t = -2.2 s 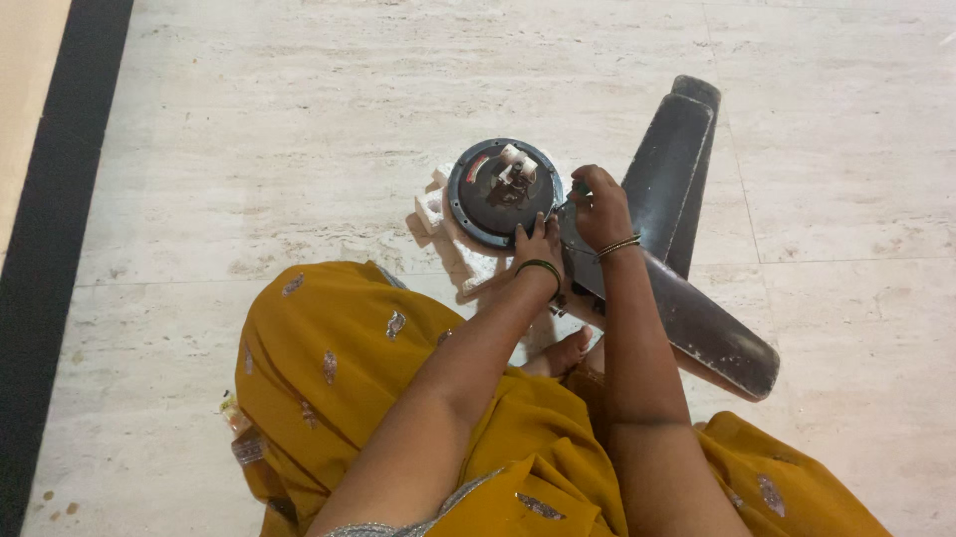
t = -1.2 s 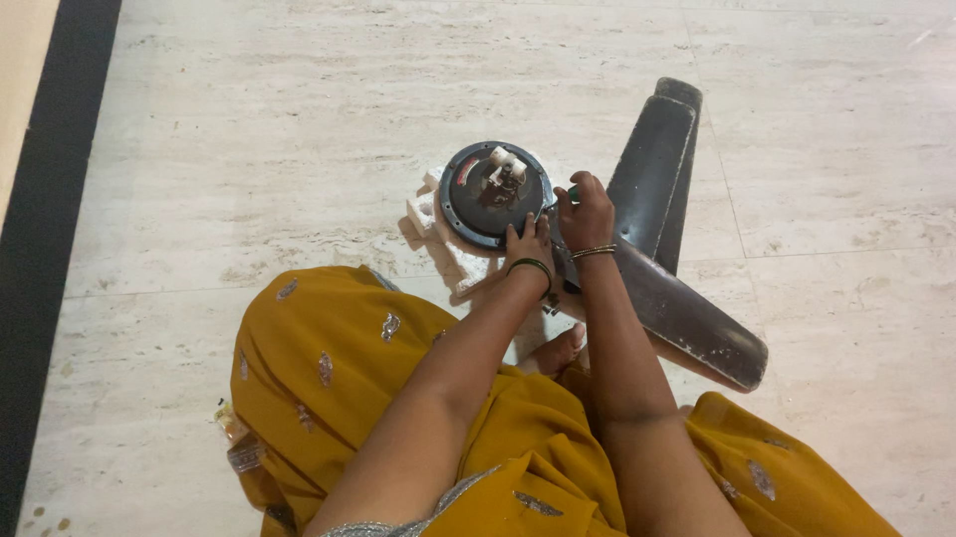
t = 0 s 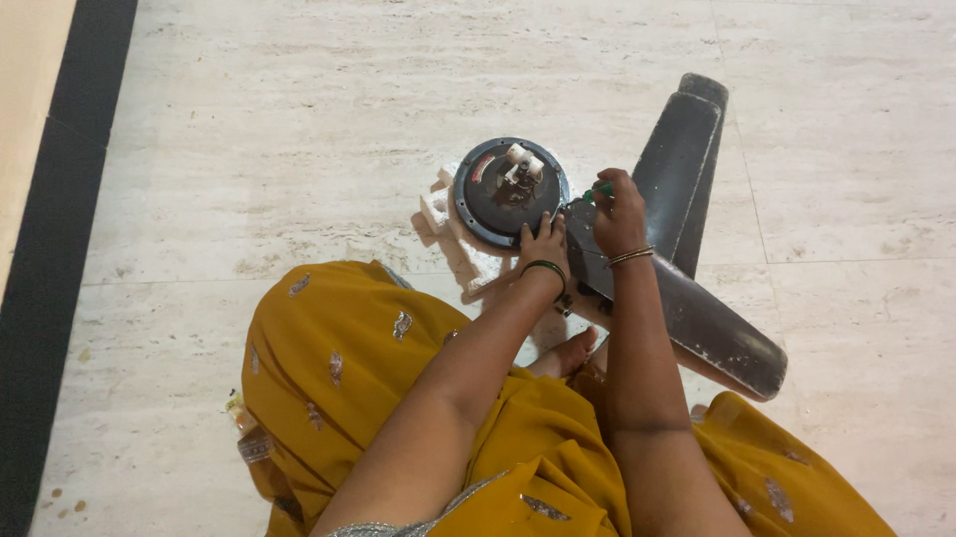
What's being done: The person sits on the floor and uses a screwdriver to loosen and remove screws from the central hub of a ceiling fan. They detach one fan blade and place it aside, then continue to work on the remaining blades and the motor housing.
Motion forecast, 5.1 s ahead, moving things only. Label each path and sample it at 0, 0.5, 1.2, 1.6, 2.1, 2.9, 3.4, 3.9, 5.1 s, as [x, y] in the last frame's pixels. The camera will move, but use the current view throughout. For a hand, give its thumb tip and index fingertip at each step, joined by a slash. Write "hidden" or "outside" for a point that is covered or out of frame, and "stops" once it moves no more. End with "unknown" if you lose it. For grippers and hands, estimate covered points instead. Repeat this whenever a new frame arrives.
green-handled screwdriver: [592, 194] [588, 194] [580, 194] [582, 192] [571, 192] [572, 197] [567, 197] [581, 191] [566, 203]
right hand: [602, 193]/[601, 177] [595, 194]/[595, 179] [583, 197]/[584, 175] [577, 192]/[590, 180] [568, 192]/[573, 171] [576, 178]/[586, 173] [570, 184]/[574, 177] [578, 187]/[587, 178] [571, 184]/[580, 181]

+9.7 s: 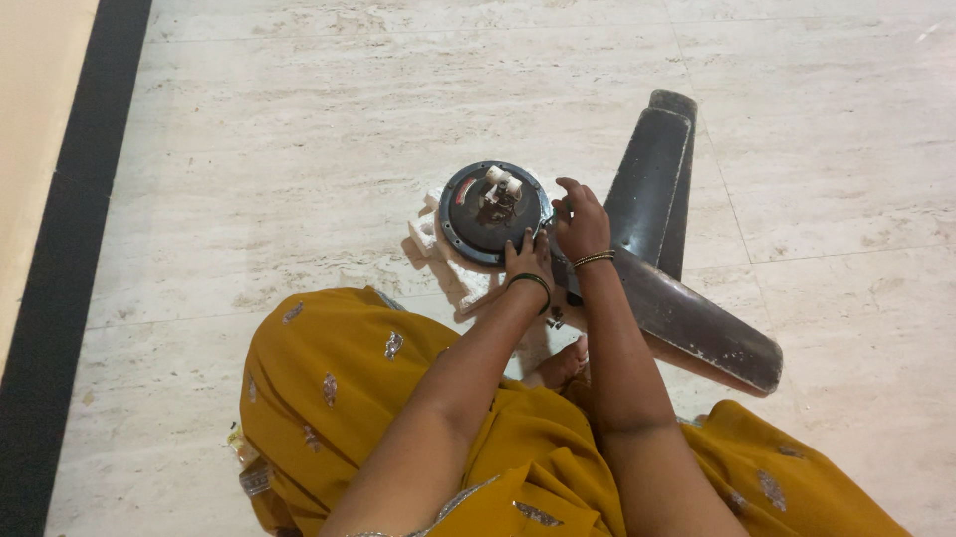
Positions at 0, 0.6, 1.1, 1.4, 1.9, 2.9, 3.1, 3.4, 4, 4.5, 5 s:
left hand: [546, 271]/[548, 241] [544, 272]/[546, 243] [546, 270]/[546, 241] [545, 272]/[545, 241] [544, 273]/[546, 242] [523, 283]/[533, 249] [513, 294]/[530, 251] [511, 291]/[530, 254] [505, 295]/[523, 255] [502, 294]/[519, 257] [512, 292]/[517, 256]
right hand: [558, 202]/[560, 183] [560, 208]/[553, 189] [559, 199]/[570, 193] [561, 198]/[570, 189] [552, 200]/[564, 191] [553, 197]/[563, 181] [556, 196]/[566, 178] [567, 195]/[579, 188] [562, 199]/[569, 186] [571, 190]/[581, 184] [563, 199]/[565, 181]

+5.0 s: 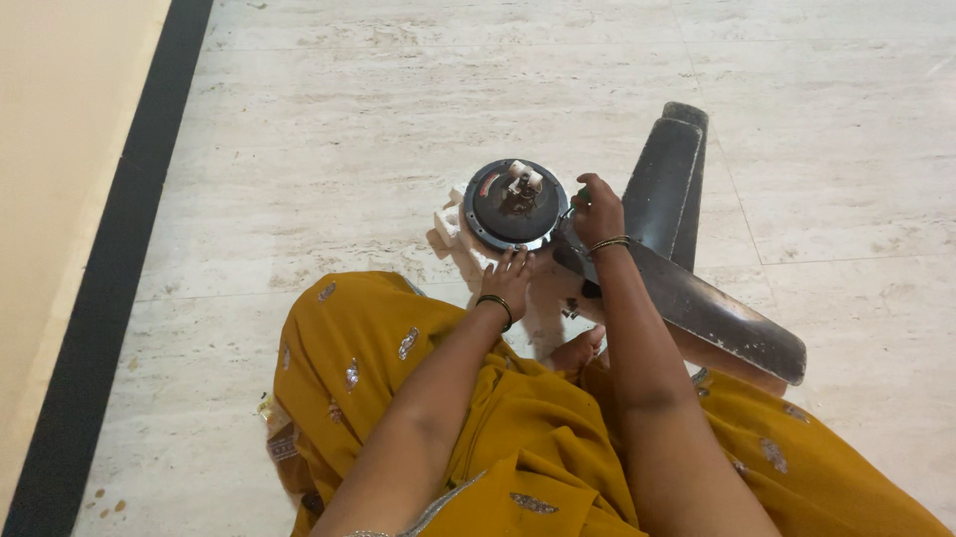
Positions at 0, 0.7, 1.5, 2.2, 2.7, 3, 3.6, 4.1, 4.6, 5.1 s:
right hand: [577, 196]/[580, 179] [577, 199]/[574, 187] [589, 202]/[597, 186] [592, 197]/[599, 185] [589, 202]/[594, 190] stops

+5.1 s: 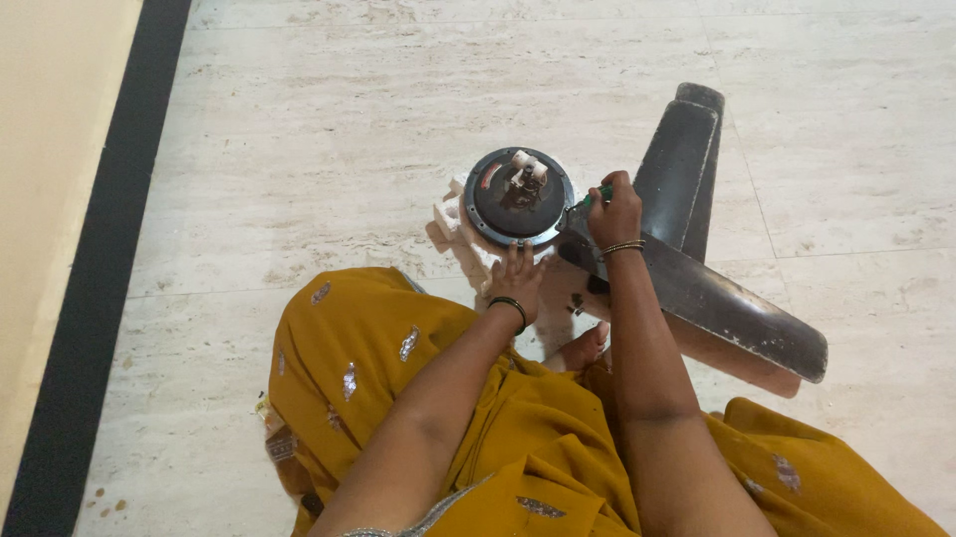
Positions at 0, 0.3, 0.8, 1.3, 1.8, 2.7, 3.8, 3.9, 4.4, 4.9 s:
right hand: [593, 188]/[604, 186] [587, 186]/[604, 182] [580, 189]/[582, 178] [580, 194]/[585, 180] [583, 195]/[589, 180] [583, 194]/[586, 185] [581, 201]/[580, 187] [579, 196]/[577, 184] [579, 192]/[586, 183] [574, 189]/[593, 183]

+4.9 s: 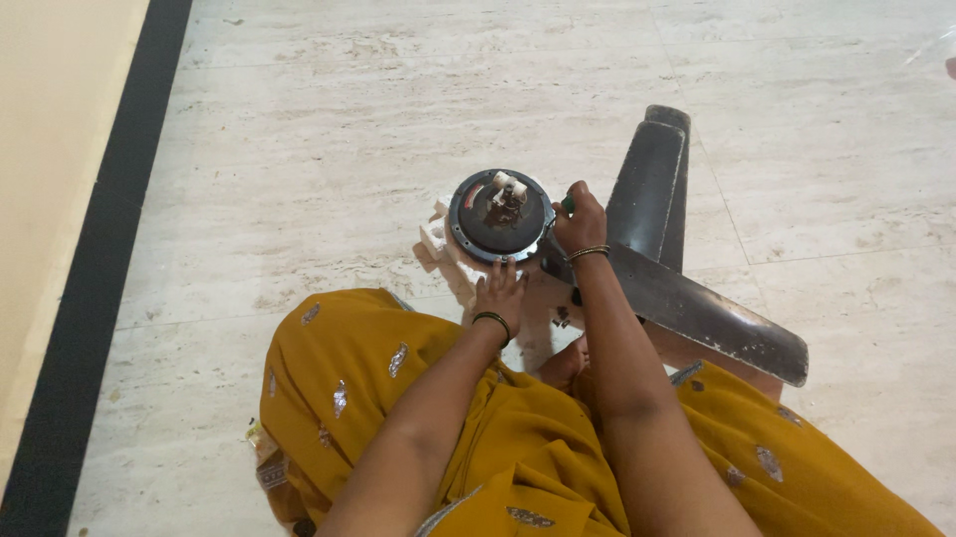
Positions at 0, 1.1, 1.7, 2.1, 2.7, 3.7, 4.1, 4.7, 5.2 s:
green-handled screwdriver: [566, 206] [587, 217] hidden hidden hidden hidden hidden hidden hidden
left hand: [510, 307]/[525, 271] [509, 319]/[527, 277] [524, 304]/[529, 274] [518, 305]/[529, 274] [513, 306]/[525, 273] [517, 302]/[524, 278] [519, 308]/[524, 276] [554, 301]/[547, 293] [570, 309]/[561, 309]
right hand: [554, 203]/[572, 196] [585, 226]/[577, 221] [552, 312]/[552, 290] [552, 312]/[550, 293] [556, 316]/[554, 299] [527, 309]/[528, 292] [536, 316]/[533, 308] [567, 269]/[568, 266] [565, 251]/[566, 247]

